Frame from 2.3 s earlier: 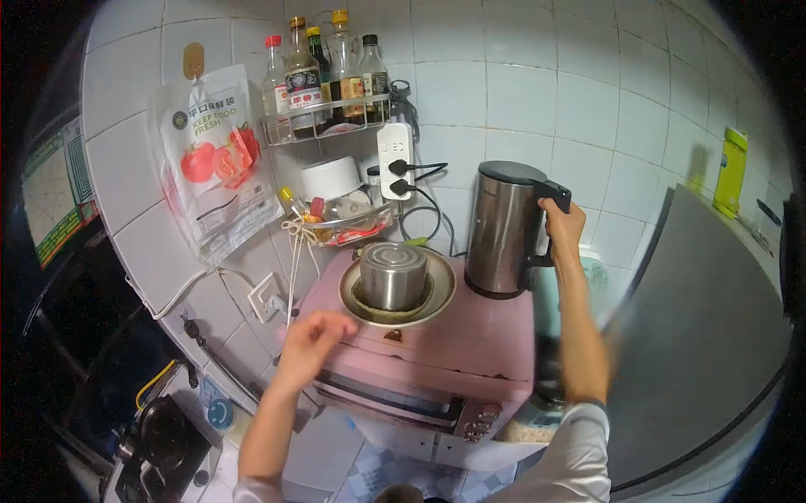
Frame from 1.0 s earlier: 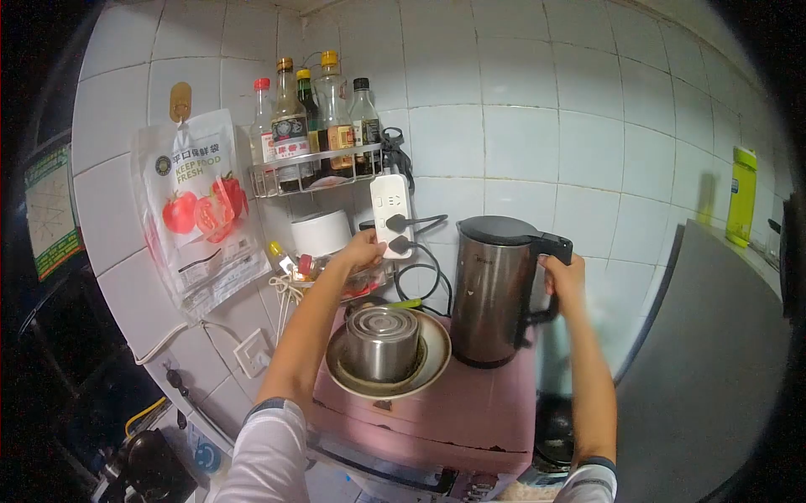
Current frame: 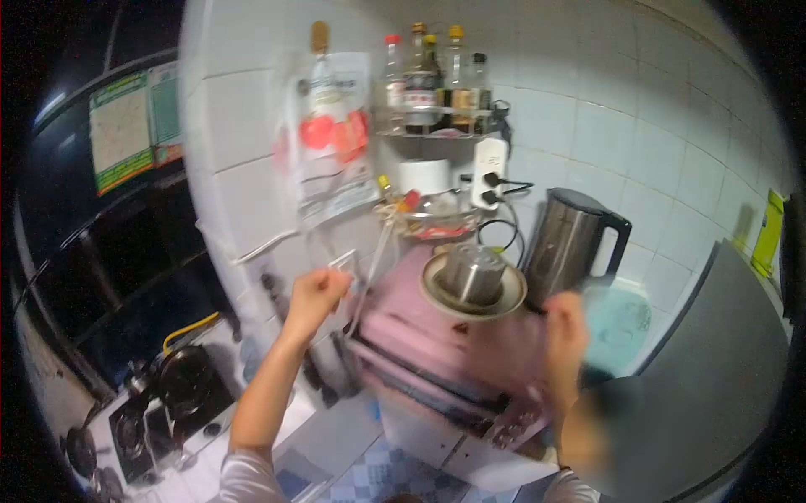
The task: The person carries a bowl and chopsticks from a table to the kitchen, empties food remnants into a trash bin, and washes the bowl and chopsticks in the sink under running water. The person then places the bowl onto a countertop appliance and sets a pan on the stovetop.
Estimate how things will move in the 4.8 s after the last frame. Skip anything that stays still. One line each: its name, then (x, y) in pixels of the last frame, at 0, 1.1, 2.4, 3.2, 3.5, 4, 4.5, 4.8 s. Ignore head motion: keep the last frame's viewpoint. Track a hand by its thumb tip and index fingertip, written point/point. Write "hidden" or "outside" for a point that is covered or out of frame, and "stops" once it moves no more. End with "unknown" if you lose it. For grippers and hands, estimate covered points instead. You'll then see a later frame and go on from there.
right hand: (553, 312)/(555, 308) (127, 496)/(127, 497) unknown

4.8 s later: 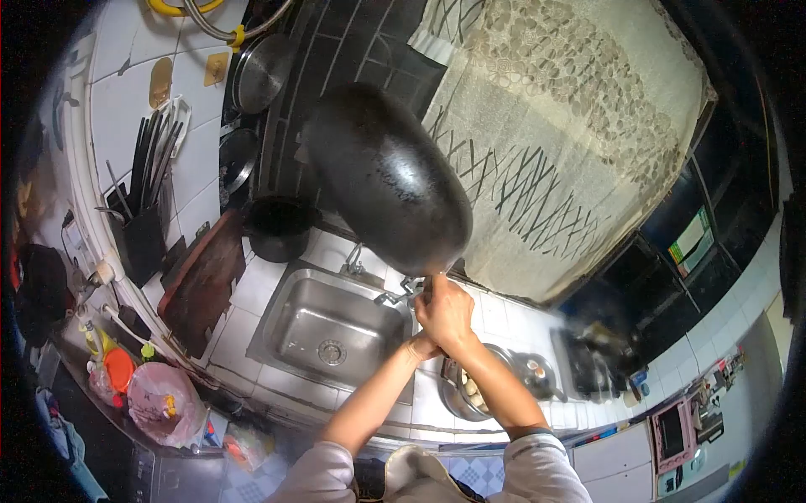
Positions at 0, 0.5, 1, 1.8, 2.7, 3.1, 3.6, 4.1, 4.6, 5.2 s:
black wok with brown handle: (388, 180) (358, 221) (424, 381) (642, 460) (622, 377) (610, 350) (605, 351) (597, 350) stops
left hand: (462, 339)/(467, 336) (461, 349)/(463, 344) (494, 463)/(494, 461) outside (612, 425)/(609, 426) (620, 391)/(616, 391) (618, 387)/(610, 391) (563, 447)/(562, 445) (490, 471)/(485, 467) (466, 429)/(465, 426)
right hand: (424, 297)/(435, 278) (419, 326)/(424, 310) (496, 446)/(502, 434) (604, 491)/(606, 491) (616, 403)/(616, 401) (611, 376)/(610, 376) (611, 371)/(607, 376) (616, 397)/(614, 397) (537, 402)/(540, 396) (537, 397)/(534, 397)

